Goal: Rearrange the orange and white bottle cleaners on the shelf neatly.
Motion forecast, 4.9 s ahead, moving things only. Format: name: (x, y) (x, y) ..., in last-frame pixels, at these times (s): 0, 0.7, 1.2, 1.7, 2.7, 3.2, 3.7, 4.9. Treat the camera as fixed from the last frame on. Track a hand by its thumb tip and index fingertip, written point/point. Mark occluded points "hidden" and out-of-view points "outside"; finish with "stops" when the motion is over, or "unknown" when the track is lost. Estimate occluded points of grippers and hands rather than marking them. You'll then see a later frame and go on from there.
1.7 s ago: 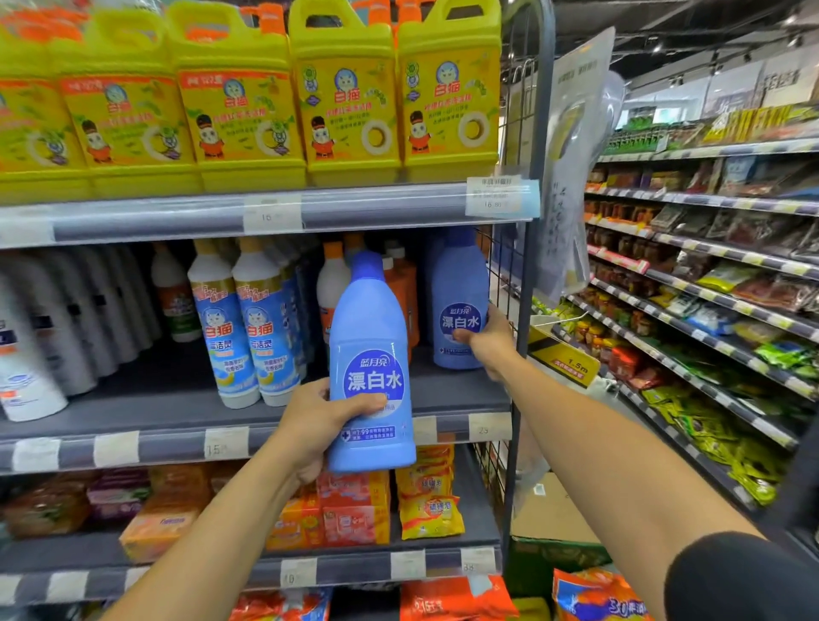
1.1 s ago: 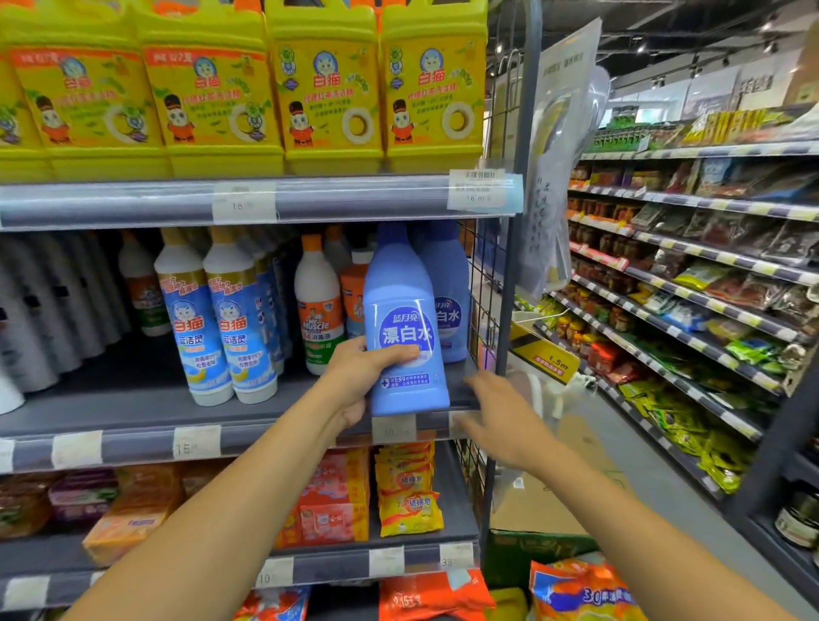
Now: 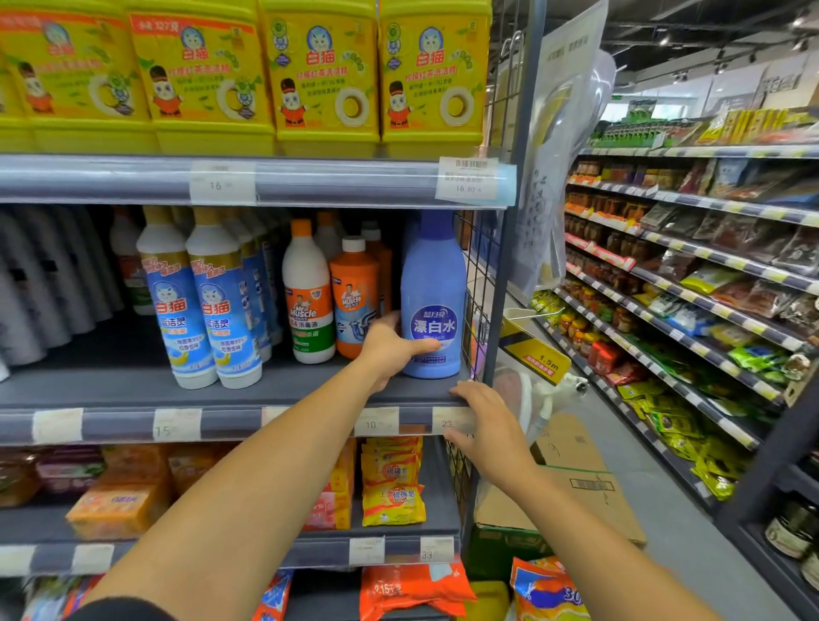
white Mr Muscle bottle with orange cap: (307, 293) (308, 286) (304, 293) (269, 306) (154, 353) outside outside outside
orange Mr Muscle bottle with white cap: (356, 297) (356, 297) (356, 297) (356, 297) (330, 327) (230, 437) (51, 487) (155, 282)
left hand: (441, 345)/(422, 318) (340, 330)/(297, 308) (339, 330)/(307, 310) (318, 348)/(295, 327) (242, 398)/(233, 365) (149, 516)/(133, 466) outside (65, 316)/(58, 314)
right hand: (442, 432)/(449, 390) (442, 433)/(448, 394) (440, 431)/(447, 391) (337, 342)/(364, 313) (301, 350)/(346, 324) (190, 475)/(263, 421) (26, 517)/(102, 462) (132, 298)/(179, 285)

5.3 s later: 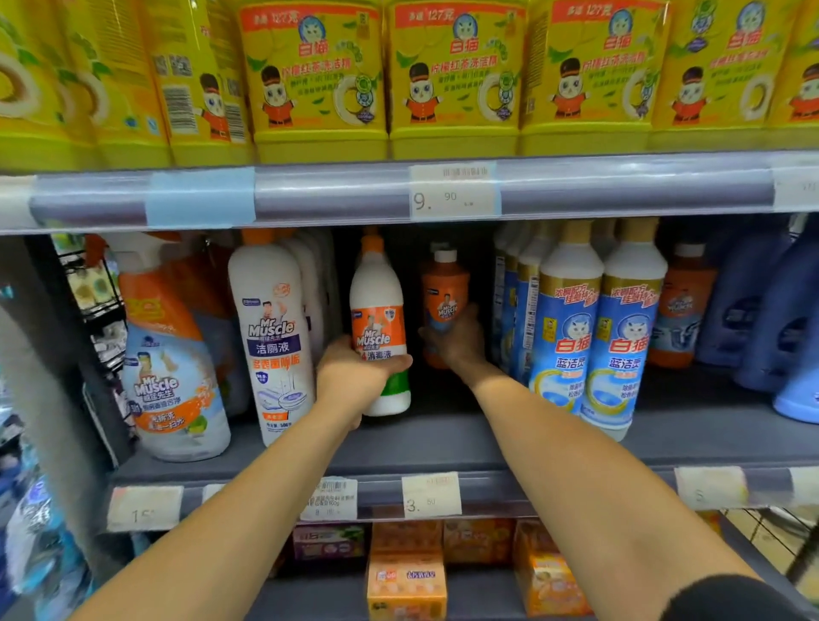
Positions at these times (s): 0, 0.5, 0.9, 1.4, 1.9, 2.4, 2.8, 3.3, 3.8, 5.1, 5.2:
white Mr Muscle bottle with orange cap: (379, 327) (386, 309) (380, 297) stops
second white Mr Muscle bottle with orange cap: (642, 299) (642, 299) (642, 299) (642, 299) (642, 299) (642, 299) (642, 299) (642, 299) (641, 294) (686, 326) (720, 335)
second orange Mr Muscle bottle with white cap: (680, 307) (680, 307) (680, 307) (680, 307) (680, 307) (680, 307) (680, 307) (680, 306) (656, 303) (766, 351) (802, 363)
left hand: (412, 359)/(383, 343) (417, 341)/(377, 324) (409, 340)/(373, 317) (412, 360)/(371, 345) (502, 471)/(480, 430) outside/(737, 529) outside/(748, 430) (723, 397)/(659, 358) (664, 319)/(619, 311) (724, 351)/(683, 352) (762, 356)/(703, 357)
right hand: (421, 330)/(455, 308) (422, 397)/(445, 375) (431, 471)/(434, 413) (430, 470)/(434, 415) (545, 498)/(532, 446) outside outside (696, 336)/(708, 324) (649, 322)/(677, 309) (786, 359)/(803, 347) outside

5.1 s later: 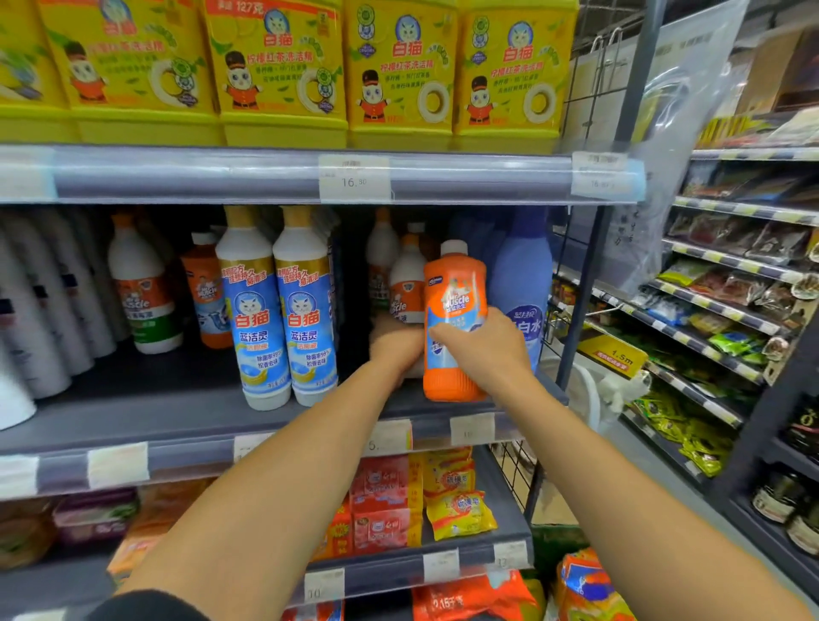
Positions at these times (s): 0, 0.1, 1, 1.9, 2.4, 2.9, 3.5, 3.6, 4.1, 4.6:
second white Mr Muscle bottle with orange cap: (408, 302) (415, 309) (109, 567) (12, 373) (75, 316) (109, 307) (128, 300) (129, 299) (135, 298) (123, 300)
second orange Mr Muscle bottle with white cap: (456, 321) (472, 331) (321, 507) (161, 323) (201, 311) (195, 309) (205, 307) (203, 306) (200, 306) (190, 309)
left hand: (434, 322)/(417, 325) (442, 326)/(414, 328) (180, 590)/(145, 548) (45, 364)/(48, 367) (106, 334)/(96, 325) (142, 328)/(117, 314) (160, 362)/(140, 341) (163, 361)/(142, 341) (169, 363)/(143, 341) (146, 386)/(136, 375)
right hand: (432, 327)/(459, 317) (448, 336)/(473, 327) (272, 547)/(310, 512) (116, 335)/(177, 319) (166, 329)/(216, 297) (167, 336)/(205, 298) (178, 353)/(222, 333) (182, 349)/(218, 336) (182, 355)/(219, 335) (173, 387)/(203, 369)

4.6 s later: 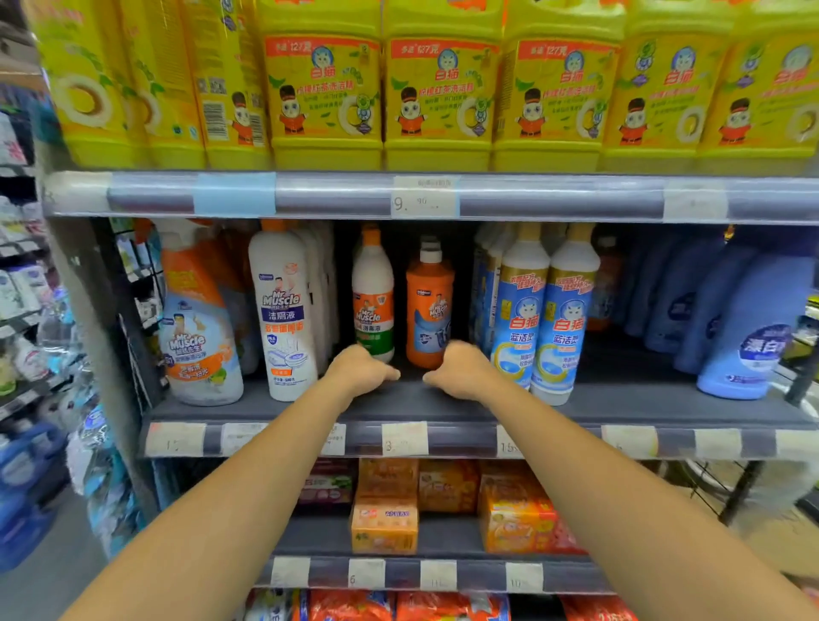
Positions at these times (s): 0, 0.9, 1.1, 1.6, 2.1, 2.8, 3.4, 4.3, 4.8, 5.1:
third white Mr Muscle bottle with orange cap: (605, 286) (605, 286) (605, 286) (605, 286) (580, 282) (574, 293) (577, 299) (646, 342) (665, 433) (554, 471)
third orange Mr Muscle bottle with white cap: (605, 284) (605, 284) (605, 284) (605, 284) (605, 284) (605, 276) (600, 277) (677, 310) (770, 424) (719, 462)
left hand: (399, 374)/(380, 364) (675, 498)/(648, 440) (685, 486)/(659, 428) (648, 356)/(606, 341) (601, 306)/(557, 297) (594, 321)/(556, 317) (599, 323)/(548, 308) (686, 363)/(621, 353) (718, 496)/(641, 442) (614, 526)/(538, 479)
right hand: (424, 377)/(437, 363) (772, 489)/(742, 432) (771, 478)/(744, 418) (703, 406)/(684, 366) (651, 344)/(643, 327) (591, 276)/(593, 279) (588, 283)/(589, 286) (663, 320)/(694, 306) (744, 466)/(766, 417) (683, 512)/(709, 450)

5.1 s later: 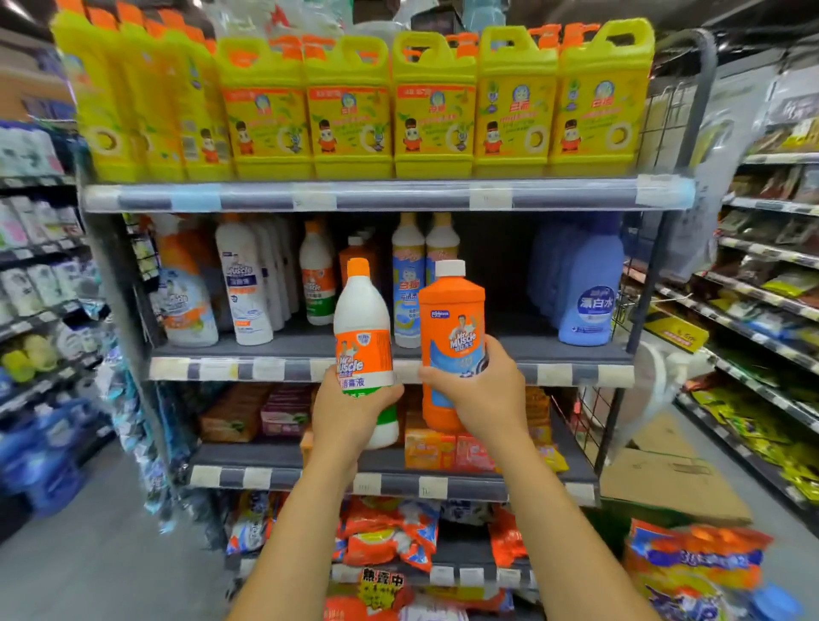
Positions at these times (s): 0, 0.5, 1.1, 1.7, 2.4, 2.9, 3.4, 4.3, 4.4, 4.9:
third white Mr Muscle bottle with orange cap: (365, 353) (301, 322) (294, 299) (303, 287) (313, 287) stops
third orange Mr Muscle bottle with white cap: (453, 346) (372, 312) (348, 290) stops
left hand: (402, 388)/(370, 367) (330, 338)/(305, 332) (315, 317)/(294, 308) (324, 310)/(298, 298) (326, 333)/(309, 310) (329, 322)/(313, 302) (430, 336)/(406, 309) (418, 329)/(401, 316) (427, 338)/(411, 321) (556, 340)/(546, 318)
right hand: (421, 368)/(453, 341) (344, 324)/(379, 305) (324, 303)/(361, 293) (322, 312)/(366, 295) (352, 333)/(369, 328) (414, 325)/(422, 318) (423, 333)/(436, 305) (491, 346)/(504, 326) (525, 353)/(537, 335) (601, 339)/(614, 322)

